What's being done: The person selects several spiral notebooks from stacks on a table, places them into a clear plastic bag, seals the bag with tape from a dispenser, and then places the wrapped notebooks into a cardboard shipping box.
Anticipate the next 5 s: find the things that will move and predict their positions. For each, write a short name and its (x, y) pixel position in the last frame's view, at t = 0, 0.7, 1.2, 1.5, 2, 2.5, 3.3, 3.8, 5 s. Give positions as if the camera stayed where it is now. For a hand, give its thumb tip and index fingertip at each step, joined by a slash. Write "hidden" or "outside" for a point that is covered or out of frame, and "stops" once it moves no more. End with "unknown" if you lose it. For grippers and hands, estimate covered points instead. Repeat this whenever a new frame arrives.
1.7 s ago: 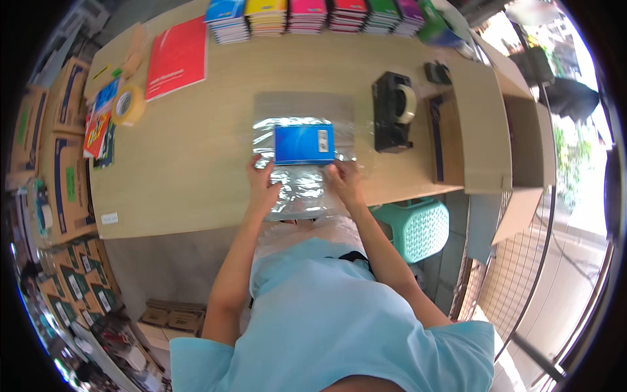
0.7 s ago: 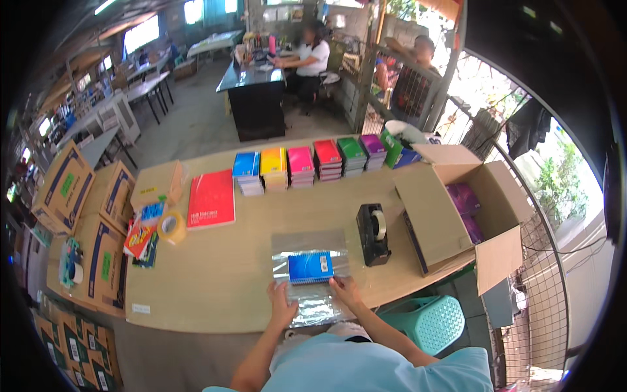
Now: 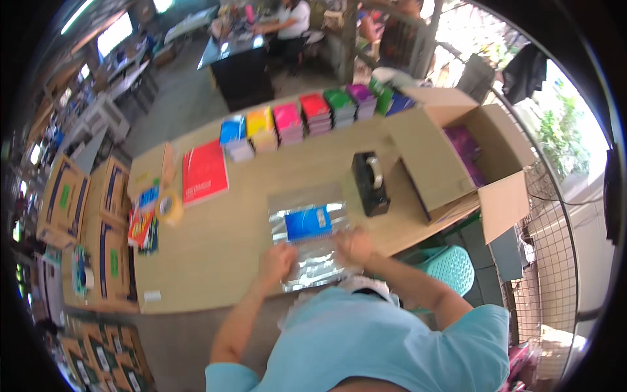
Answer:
clear plastic wrapping sheet: (312, 238) (309, 224) (308, 223) (308, 219) (308, 218) (308, 219) (308, 221) stops
left hand: (293, 256)/(294, 254) (332, 246)/(322, 224) (328, 255)/(325, 231) (328, 255)/(326, 232) (329, 253)/(326, 231) (329, 252)/(327, 230) (330, 248)/(323, 226) (326, 248)/(317, 235) (304, 263)/(297, 242)
right hand: (339, 250)/(334, 240) (307, 193)/(314, 189) (300, 209)/(314, 213) (312, 195)/(311, 195) (307, 198)/(306, 192) (307, 201)/(306, 200) (306, 209)/(308, 211) (307, 225)/(301, 222) (311, 241)/(304, 224)

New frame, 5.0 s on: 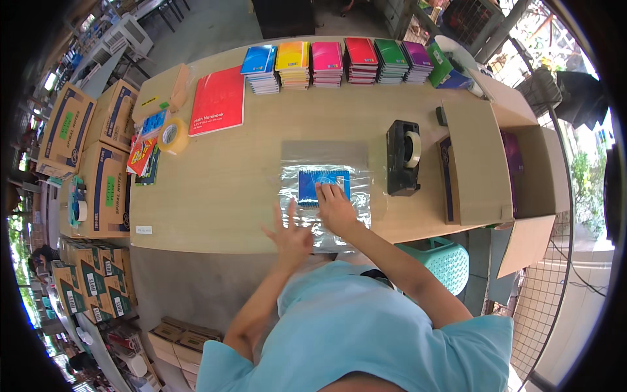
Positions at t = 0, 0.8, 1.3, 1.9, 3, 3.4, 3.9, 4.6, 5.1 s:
left hand: (308, 227)/(306, 204) (311, 210)/(309, 196) (314, 210)/(312, 194) (315, 208)/(314, 193) (334, 209)/(304, 188) (328, 213)/(301, 192) (312, 215)/(317, 193) (303, 211)/(336, 198) (327, 158)/(309, 132)
right hand: (322, 206)/(319, 186) (324, 209)/(322, 196) (410, 173)/(410, 179) (338, 195)/(348, 176) (324, 201)/(328, 165) (343, 202)/(355, 168) (356, 183)/(355, 183) (333, 190)/(318, 168) (332, 188)/(338, 138)

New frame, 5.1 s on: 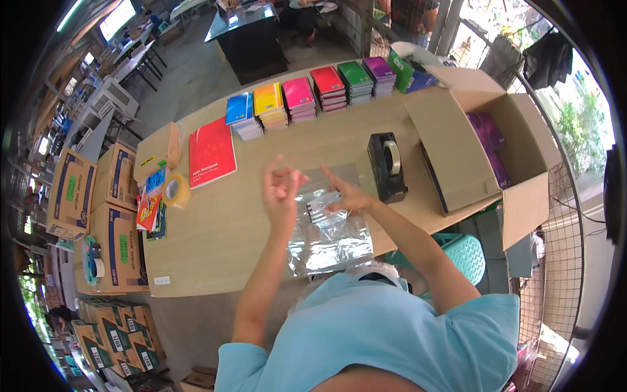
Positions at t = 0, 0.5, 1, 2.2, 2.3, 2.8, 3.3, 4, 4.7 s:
clear plastic wrapping sheet: (322, 208) (325, 207) (325, 206) (334, 217) (323, 217) (327, 212) (330, 210) (336, 208) (330, 211)
left hand: (312, 181)/(295, 162) (331, 224)/(321, 221) (330, 213)/(322, 213) (339, 210)/(338, 206) (332, 211)/(331, 207) (336, 208)/(333, 207) (330, 212)/(330, 208) (329, 233)/(309, 194) (315, 231)/(295, 190)
right hand: (326, 209)/(323, 163) (328, 209)/(320, 166) (333, 216)/(333, 174) (411, 183)/(413, 185) (403, 183)/(405, 185) (406, 198)/(403, 201) (341, 207)/(347, 212) (347, 220)/(346, 194) (365, 202)/(368, 179)

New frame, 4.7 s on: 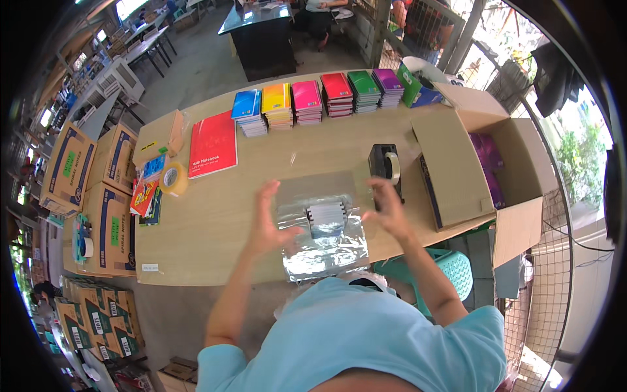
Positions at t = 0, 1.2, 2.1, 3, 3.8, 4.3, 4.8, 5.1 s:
left hand: (310, 233)/(294, 191) (309, 253)/(324, 225) (314, 252)/(333, 227) (301, 252)/(325, 226) (319, 250)/(339, 229) (329, 207)/(318, 185) (332, 232)/(322, 206) (335, 234)/(331, 223)
right hand: (361, 209)/(367, 187) (348, 215)/(342, 212) (325, 221)/(324, 217) (336, 215)/(336, 213) (328, 221)/(322, 189) (326, 221)/(326, 171) (329, 220)/(330, 170) (329, 222)/(326, 175)

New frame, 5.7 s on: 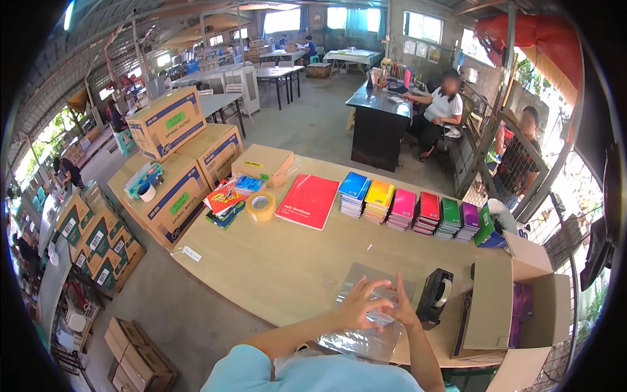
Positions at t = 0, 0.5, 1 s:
left hand: (383, 324)/(387, 311) (375, 321)/(375, 312) (379, 315)/(373, 313)

